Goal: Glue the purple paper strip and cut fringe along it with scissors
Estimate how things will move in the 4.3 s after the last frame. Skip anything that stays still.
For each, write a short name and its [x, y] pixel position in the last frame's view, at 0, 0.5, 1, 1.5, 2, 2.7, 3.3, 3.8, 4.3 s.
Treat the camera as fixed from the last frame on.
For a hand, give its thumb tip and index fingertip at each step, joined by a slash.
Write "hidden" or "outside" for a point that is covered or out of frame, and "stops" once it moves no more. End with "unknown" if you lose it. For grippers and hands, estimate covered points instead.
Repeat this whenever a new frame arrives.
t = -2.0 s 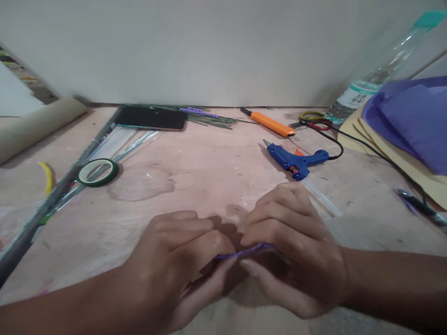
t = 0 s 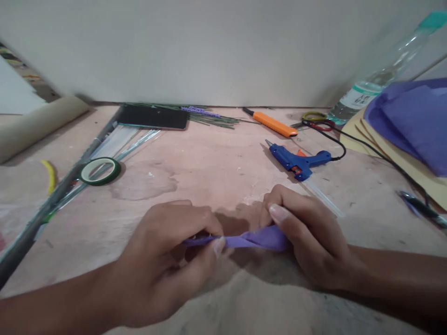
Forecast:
purple paper strip: [250, 240] [232, 250] [238, 248] [229, 249] [233, 258] [237, 265] [228, 248] stops
blue hot glue gun: [295, 162] [295, 162] [295, 162] [301, 159] [303, 191] hidden [319, 220] [295, 194] [280, 183]
left hand: [218, 236]/[212, 259] [209, 232]/[207, 248] [218, 208]/[216, 215] [226, 216]/[223, 213] [224, 225]/[224, 218] [224, 228]/[226, 202] [227, 227]/[224, 179] [225, 228]/[218, 191] [226, 226]/[218, 209]
right hand: [266, 210]/[273, 238] [273, 196]/[287, 189] [299, 186]/[293, 172] [301, 167]/[296, 160] [278, 202]/[276, 195] [265, 313]/[255, 297] [296, 229]/[287, 217] [289, 207]/[287, 210] [275, 196]/[280, 200]

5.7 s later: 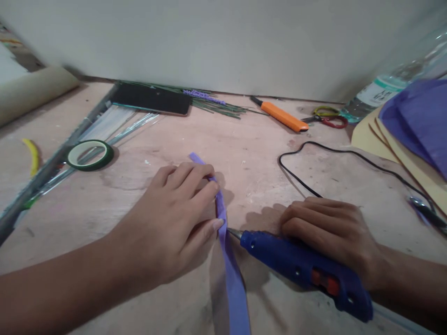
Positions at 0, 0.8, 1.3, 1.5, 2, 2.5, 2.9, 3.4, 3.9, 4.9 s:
purple paper strip: [226, 247] [227, 248] [227, 248] [227, 248] [228, 248] [228, 248] [228, 248] [229, 249] [231, 256] [251, 205]
blue hot glue gun: [306, 265] [306, 264] [309, 268] [310, 270] [315, 275] [319, 280] [320, 283] [321, 287] [370, 270] [326, 175]
left hand: [220, 217]/[215, 203] [220, 218]/[218, 199] [221, 219]/[218, 198] [222, 218]/[219, 197] [223, 220]/[221, 197] [222, 220]/[219, 199] [224, 220]/[219, 199] [224, 220]/[219, 199] [224, 217]/[223, 195] [225, 214]/[220, 224]
right hand: [297, 251]/[290, 248] [290, 240]/[290, 248] [294, 244]/[293, 252] [291, 246]/[294, 252] [296, 244]/[297, 257] [298, 247]/[301, 264] [298, 249]/[301, 265] [301, 250]/[304, 269] [336, 250]/[367, 262] [250, 221]/[235, 176]

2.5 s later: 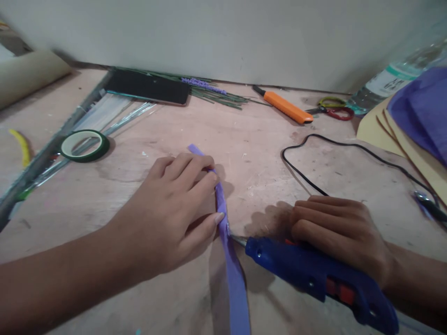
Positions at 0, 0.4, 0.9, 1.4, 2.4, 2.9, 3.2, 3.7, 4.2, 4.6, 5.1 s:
purple paper strip: [227, 241] [227, 241] [228, 242] [229, 249] [251, 198] [260, 216] [262, 217] [260, 213] [258, 208] [258, 211] [258, 216]
blue hot glue gun: [319, 274] [320, 276] [321, 280] [365, 258] [334, 167] stops
left hand: [221, 213]/[218, 192] [222, 213]/[218, 192] [223, 214]/[218, 192] [222, 211]/[222, 188] [223, 207]/[219, 217] unknown
right hand: [298, 241]/[301, 257] [298, 242]/[300, 258] [300, 243]/[303, 262] [337, 244]/[369, 256] [249, 214]/[235, 168] [257, 226]/[261, 217] [253, 225]/[264, 228] [252, 219]/[259, 219] [251, 215]/[259, 217] [245, 217]/[254, 219] [251, 220]/[260, 223]

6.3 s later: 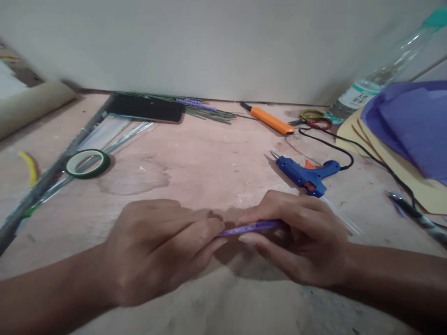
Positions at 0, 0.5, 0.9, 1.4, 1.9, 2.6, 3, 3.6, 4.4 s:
purple paper strip: [250, 228] [246, 237] [249, 224] [251, 235] [251, 245] [252, 248] [252, 246] [250, 244] [247, 233]
left hand: [218, 235]/[214, 236] [219, 245]/[224, 250] [220, 235]/[221, 236] [221, 232]/[229, 238] [237, 248]/[224, 256] [226, 249]/[214, 262] unknown
right hand: [243, 237]/[241, 229] [243, 240]/[248, 240] [264, 205]/[262, 176] [266, 188]/[268, 189] [239, 252]/[240, 245] [243, 253]/[251, 258] [243, 260]/[248, 247] [255, 218]/[258, 231] [262, 165]/[295, 192]

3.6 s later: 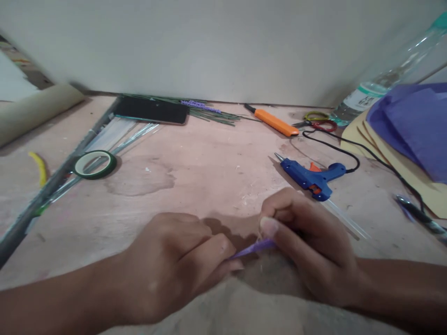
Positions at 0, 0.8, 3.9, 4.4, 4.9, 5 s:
purple paper strip: [256, 247] [252, 235] [245, 239] [248, 243] [247, 251] [242, 235]
left hand: [242, 256]/[225, 262] [225, 238]/[225, 248] unknown
right hand: [260, 220]/[264, 233] [267, 167]/[301, 195] [253, 215]/[244, 214] [274, 162]/[297, 189] [263, 208]/[262, 206] [253, 238]/[256, 235]

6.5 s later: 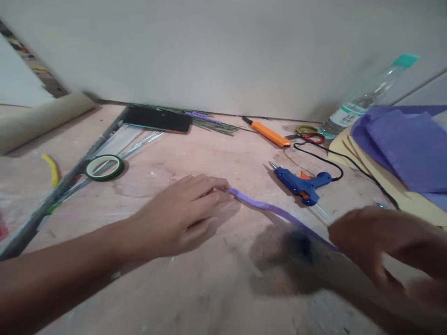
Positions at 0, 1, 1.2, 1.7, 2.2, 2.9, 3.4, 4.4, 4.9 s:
purple paper strip: [260, 205] [231, 242] [227, 238] [225, 222] [225, 220] [225, 220] [221, 225] [229, 222] [228, 223]
blue hot glue gun: [300, 184] [300, 184] [297, 185] [299, 192] [309, 201] [303, 192] [304, 170] [290, 230] [289, 229]
left hand: [213, 215]/[233, 205] [223, 236]/[233, 234] [223, 233]/[234, 233] [213, 230]/[235, 228] [211, 222]/[228, 223] [211, 216]/[234, 206] [214, 219]/[230, 217] [209, 216]/[234, 216] [218, 220]/[229, 216]

